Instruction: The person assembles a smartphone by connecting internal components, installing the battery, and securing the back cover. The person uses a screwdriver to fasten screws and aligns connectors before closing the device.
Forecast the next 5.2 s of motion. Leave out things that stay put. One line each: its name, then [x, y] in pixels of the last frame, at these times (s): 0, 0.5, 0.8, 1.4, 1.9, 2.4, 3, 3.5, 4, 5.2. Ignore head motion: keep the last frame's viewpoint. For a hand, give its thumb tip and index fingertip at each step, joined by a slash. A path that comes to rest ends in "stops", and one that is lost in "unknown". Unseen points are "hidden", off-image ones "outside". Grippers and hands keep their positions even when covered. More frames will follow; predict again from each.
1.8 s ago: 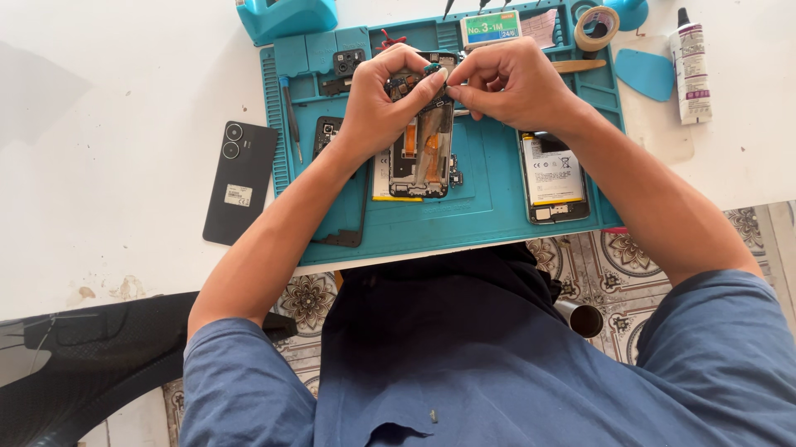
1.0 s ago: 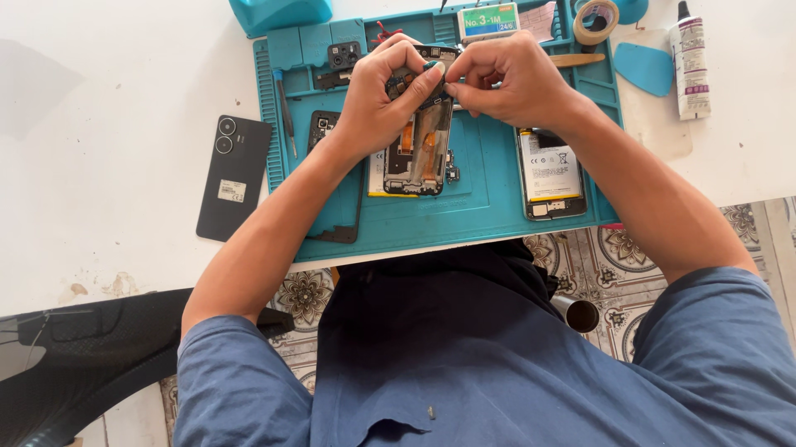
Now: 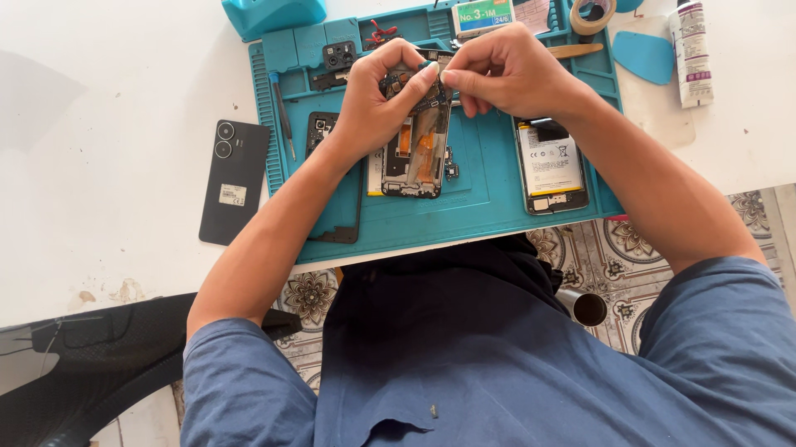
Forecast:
left hand: [433, 72]/[420, 79] [428, 72]/[422, 84] [428, 71]/[422, 84] [431, 73]/[424, 85] [423, 61]/[424, 51] [427, 94]/[429, 32] [430, 105]/[431, 52] [426, 99]/[432, 47] stops
right hand: [449, 81]/[446, 88] [444, 88]/[444, 96] [447, 89]/[443, 95] [448, 87]/[449, 91] [437, 85]/[444, 81] [444, 87]/[451, 51] [445, 109]/[444, 70] [440, 111]/[444, 68] [442, 109]/[444, 53] [442, 122]/[440, 107]

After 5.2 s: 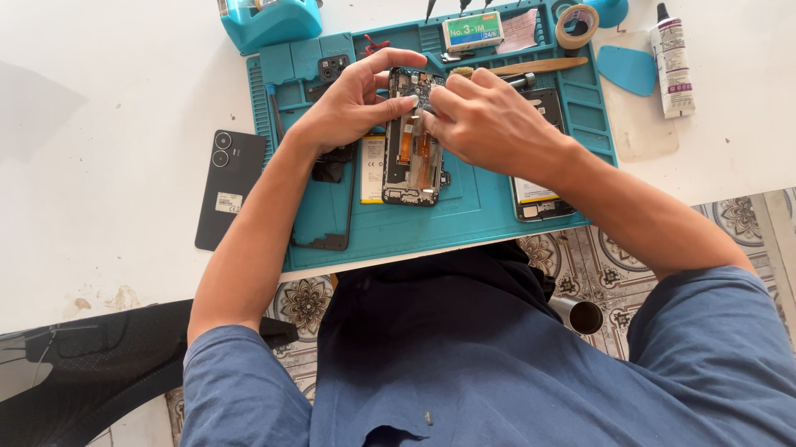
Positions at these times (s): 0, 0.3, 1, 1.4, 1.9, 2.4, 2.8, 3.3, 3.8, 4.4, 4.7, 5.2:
open smartphone chassis with circuit board: [415, 137] [414, 135] [410, 135] [407, 137] [406, 139] [412, 121] [418, 124] [423, 129] [424, 127] [421, 84] stops
left hand: [415, 107]/[424, 65] [414, 103]/[425, 63] [413, 89]/[417, 54] [408, 86]/[409, 68] [406, 84]/[410, 58] [404, 75]/[410, 51] [410, 74]/[415, 68] [415, 74]/[422, 74] [420, 77]/[424, 80] [393, 56]/[383, 64] [394, 57]/[383, 63] [400, 59]/[387, 68]
right hand: [435, 132]/[434, 117] [443, 129]/[428, 106] [450, 98]/[442, 77] [437, 115]/[426, 64] [432, 116]/[425, 79] [433, 93]/[436, 59] [439, 80]/[443, 90] [438, 79]/[444, 102] [440, 73]/[443, 96] [434, 146]/[426, 43] [437, 146]/[421, 55] [442, 146]/[416, 63]

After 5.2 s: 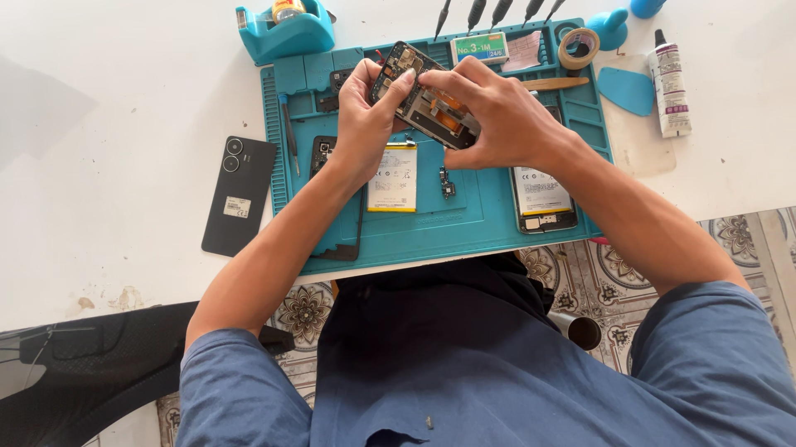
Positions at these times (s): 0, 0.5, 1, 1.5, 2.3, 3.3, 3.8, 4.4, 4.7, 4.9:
open smartphone chassis with circuit board: [432, 101] [440, 106] [432, 105] [452, 115] [437, 125] [431, 122] [427, 97] [436, 110] stops
left hand: [407, 74]/[394, 82] [417, 79]/[398, 90] [412, 79]/[386, 92] [433, 130]/[408, 79] [404, 118]/[416, 107] [394, 116]/[413, 104] [397, 93]/[407, 82] [404, 104]/[413, 98] [404, 106]/[413, 101] [410, 106]/[414, 100]
right hand: [446, 158]/[423, 78] [457, 159]/[430, 86] [450, 160]/[428, 83] [486, 162]/[437, 94] [475, 157]/[447, 103] [467, 160]/[447, 91] [453, 144]/[432, 107] [466, 152]/[425, 116] stops

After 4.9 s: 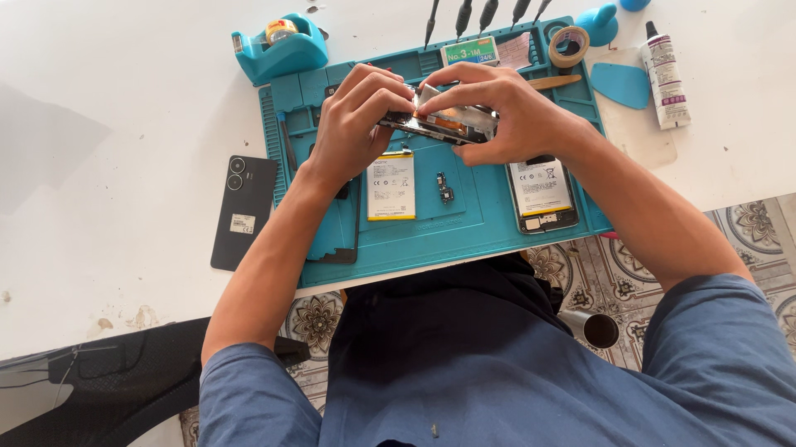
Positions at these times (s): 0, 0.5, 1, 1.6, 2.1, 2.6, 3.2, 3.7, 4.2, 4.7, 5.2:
open smartphone chassis with circuit board: [435, 117] [435, 119] [432, 119] [436, 115] [432, 96] [429, 78] [347, 56] [354, 61] [362, 62] [411, 90] [419, 98]
white battery with yellow edges: [391, 186] [391, 186] [391, 186] [391, 186] [391, 186] [391, 186] [391, 186] [391, 186] [417, 161] [458, 81] [428, 110]
left hand: [407, 114]/[411, 108] [406, 119]/[413, 102] [410, 119]/[412, 110] [408, 110]/[410, 100] [398, 101]/[372, 48] [413, 95]/[431, 88] [353, 53]/[355, 46] [359, 57]/[361, 54] [355, 74]/[361, 61] [394, 108]/[410, 85] [398, 109]/[419, 90]
right hand: [465, 151]/[425, 118] [472, 150]/[426, 121] [469, 148]/[422, 116] [468, 147]/[428, 99] [458, 137]/[439, 60] [438, 121]/[446, 43] [420, 191]/[428, 132] [411, 191]/[420, 155] [430, 125]/[433, 107] [480, 42]/[491, 28] [446, 89]/[450, 57]

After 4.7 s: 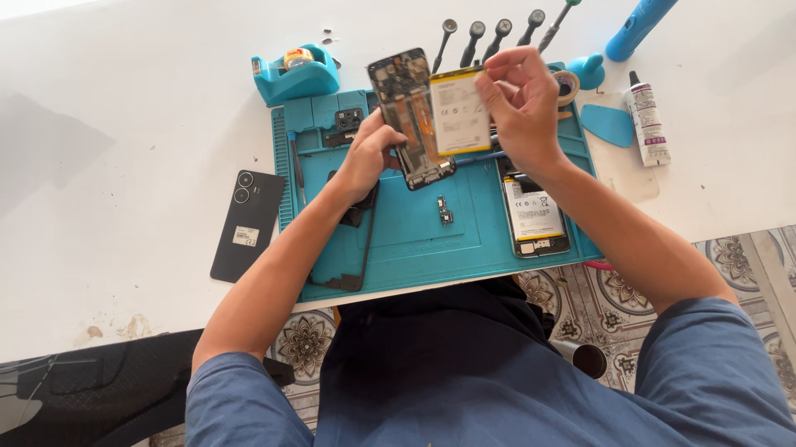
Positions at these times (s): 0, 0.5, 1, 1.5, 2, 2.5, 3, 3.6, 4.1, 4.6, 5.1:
open smartphone chassis with circuit board: [413, 118] [420, 127] [420, 125] [417, 148] [414, 147] [413, 151] [410, 141] [406, 137] [403, 133] [404, 135] [407, 125]
white battery with yellow edges: [460, 112] [431, 136] [427, 145] [414, 157] [405, 152] [405, 155] [406, 150] [400, 143] [399, 142] [402, 146] [409, 142]
left hand: [396, 134]/[411, 114] [399, 135]/[420, 119] [427, 130]/[422, 102] [434, 138]/[432, 120] [420, 127]/[423, 116] [423, 130]/[426, 122] [422, 127]/[422, 111] [413, 118]/[415, 104] [413, 118]/[390, 58] [416, 124]/[392, 61] [421, 122]/[401, 84]
right hand: [479, 79]/[490, 67] [447, 119]/[452, 90] [444, 129]/[448, 95] [433, 150]/[443, 99] [438, 165]/[419, 122] [435, 200]/[426, 189] [442, 192]/[432, 178] [443, 193]/[429, 173] [444, 191]/[432, 167] [446, 193]/[434, 170] [437, 153]/[448, 128]

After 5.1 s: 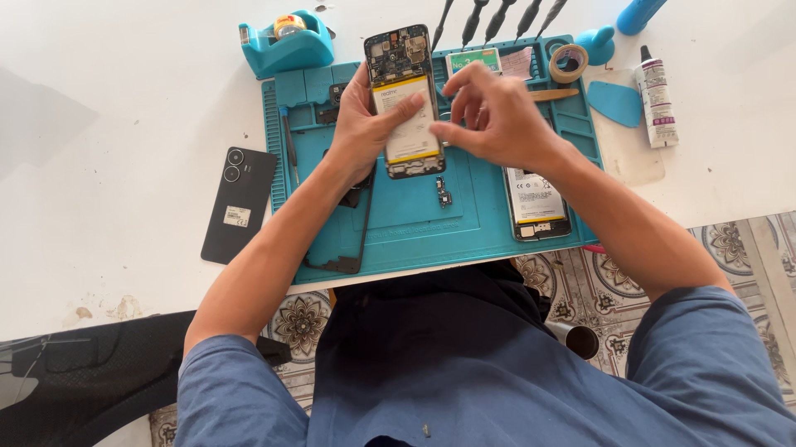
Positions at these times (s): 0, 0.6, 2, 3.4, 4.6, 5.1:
open smartphone chassis with circuit board: [405, 102] [418, 84] [424, 108] [424, 133] [429, 101] [432, 109]
white battery with yellow edges: [407, 120] [425, 104] [440, 118] [444, 135] [447, 116] [451, 124]
left hand: [420, 99]/[399, 58] [412, 90]/[418, 66] [419, 127]/[405, 60] [428, 147]/[395, 116] [445, 146]/[440, 93] [438, 149]/[438, 89]
right hand: [436, 132]/[448, 106] [439, 109]/[434, 102] [468, 163]/[440, 90] [487, 175]/[427, 125] [456, 159]/[433, 73] [464, 168]/[433, 80]

